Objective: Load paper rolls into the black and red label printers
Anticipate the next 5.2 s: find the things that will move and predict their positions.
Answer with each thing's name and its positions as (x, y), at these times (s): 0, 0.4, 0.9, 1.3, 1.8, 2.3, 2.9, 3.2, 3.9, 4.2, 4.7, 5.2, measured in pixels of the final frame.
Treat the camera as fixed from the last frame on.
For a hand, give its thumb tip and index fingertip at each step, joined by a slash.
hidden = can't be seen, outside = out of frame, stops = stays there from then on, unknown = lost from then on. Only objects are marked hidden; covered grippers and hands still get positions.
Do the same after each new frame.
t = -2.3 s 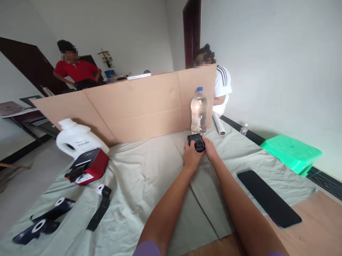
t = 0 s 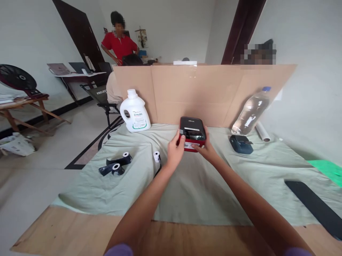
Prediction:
red label printer: (192, 134) (200, 149) (200, 150) (200, 151) (200, 150) (201, 152) (200, 152) (201, 152) (198, 148) (196, 150) (198, 149) (200, 153)
white paper roll with black tail: (157, 157) (157, 157) (157, 157) (157, 157) (157, 157) (157, 157) (157, 157) (157, 157) (157, 157) (157, 157) (159, 159) (182, 143)
dark paper roll with long tail: hidden hidden hidden hidden hidden hidden hidden (196, 145) (141, 143) (141, 159) (143, 154) (143, 154)
left hand: (182, 136)/(182, 129) (192, 153)/(190, 145) (192, 155)/(190, 147) (192, 154)/(191, 151) (189, 151)/(189, 153) (189, 153)/(191, 152) (190, 153)/(190, 150) (190, 153)/(190, 150) (191, 152)/(190, 150) (190, 153)/(190, 149) (189, 152)/(191, 149) (170, 139)/(175, 137)
right hand: (191, 145)/(204, 125) (202, 162)/(212, 141) (201, 162)/(211, 143) (203, 162)/(209, 145) (204, 163)/(208, 146) (204, 162)/(212, 144) (203, 145)/(198, 145) (199, 148)/(197, 147) (137, 146)/(140, 143) (138, 152)/(143, 151) (157, 155)/(158, 154) (187, 142)/(181, 140)

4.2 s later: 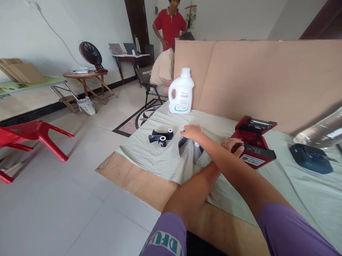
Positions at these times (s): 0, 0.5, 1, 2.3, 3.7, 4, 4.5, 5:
red label printer: (253, 146) (255, 146) (256, 150) (256, 150) (260, 150) (256, 150) (254, 150) (251, 149)
white paper roll with black tail: (198, 146) (202, 144) (244, 133) (255, 139) hidden hidden hidden hidden
left hand: (243, 147)/(245, 143) (241, 146)/(245, 144) (225, 126)/(227, 125) (252, 146)/(255, 125) (256, 152)/(261, 153) (256, 153)/(261, 154) (254, 148)/(257, 138) (246, 145)/(248, 143)
right hand: (181, 132)/(184, 132) (201, 140)/(200, 140) (260, 132)/(246, 129) (255, 142)/(253, 139) (283, 126)/(275, 123) (280, 127)/(271, 124) (270, 145)/(264, 133) (267, 147)/(263, 136)

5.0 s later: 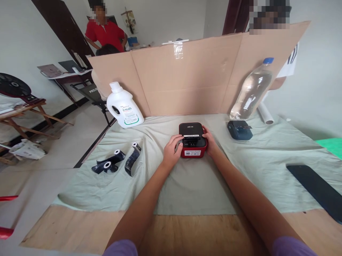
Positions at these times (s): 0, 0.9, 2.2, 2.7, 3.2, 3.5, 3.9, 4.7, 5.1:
black label printer: (239, 130) (239, 130) (239, 130) (239, 130) (239, 130) (239, 130) (238, 128) (188, 140) (189, 148)
red label printer: (192, 141) (193, 141) (189, 141) (137, 122) (134, 131) stops
left hand: (181, 143)/(184, 138) (179, 143)/(183, 138) (175, 138)/(177, 131) (125, 122)/(127, 115) (121, 126)/(123, 124) (136, 136)/(139, 131) (196, 172)/(196, 159) (195, 175)/(196, 164) (180, 164)/(178, 171)
right hand: (202, 135)/(200, 125) (203, 134)/(202, 125) (185, 155)/(195, 135) (133, 134)/(137, 116) unknown

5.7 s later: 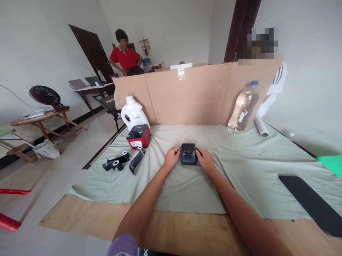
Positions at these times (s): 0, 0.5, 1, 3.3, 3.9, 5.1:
left hand: (179, 150)/(182, 147) (179, 151)/(182, 151) (179, 152)/(179, 153) (183, 150)/(181, 152) (183, 147)/(181, 148) (179, 150)/(182, 147)

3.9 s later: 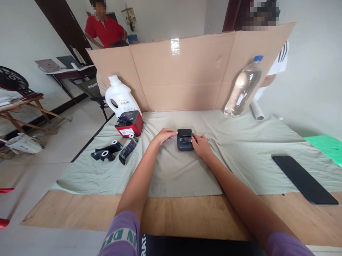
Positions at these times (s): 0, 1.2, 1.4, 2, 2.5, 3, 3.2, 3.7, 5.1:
dark paper roll with long tail: (132, 140) (132, 140) (132, 140) (132, 140) (132, 140) (132, 140) (132, 140) (132, 140) (168, 133)
left hand: (180, 133)/(177, 135) (175, 136)/(178, 133) (175, 134)/(177, 129) (177, 135)/(178, 129) (177, 131)/(179, 127) (184, 137)/(187, 134) (185, 137)/(187, 133) (142, 138)/(143, 135) (164, 134)/(167, 127)

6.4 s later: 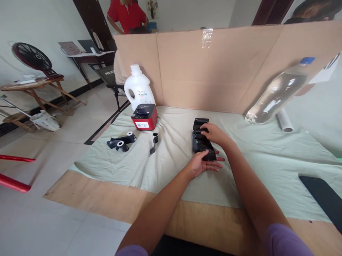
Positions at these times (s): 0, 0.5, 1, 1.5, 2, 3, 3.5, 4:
black label printer: (200, 141) (200, 141) (200, 142) (200, 145) (198, 143) (199, 144) (207, 142) (268, 133)
left hand: (209, 150)/(219, 154) (206, 149)/(217, 153) (205, 154)/(211, 162) (206, 155)/(210, 164) (206, 156)/(209, 164) (208, 157)/(210, 164) (211, 160)/(211, 164) (212, 160)/(212, 165)
right hand: (203, 132)/(199, 129) (202, 135)/(202, 132) (206, 128)/(206, 124) (202, 136)/(199, 131) (198, 139)/(199, 131) (208, 134)/(209, 135) (200, 142)/(208, 127) (261, 131)/(273, 122)

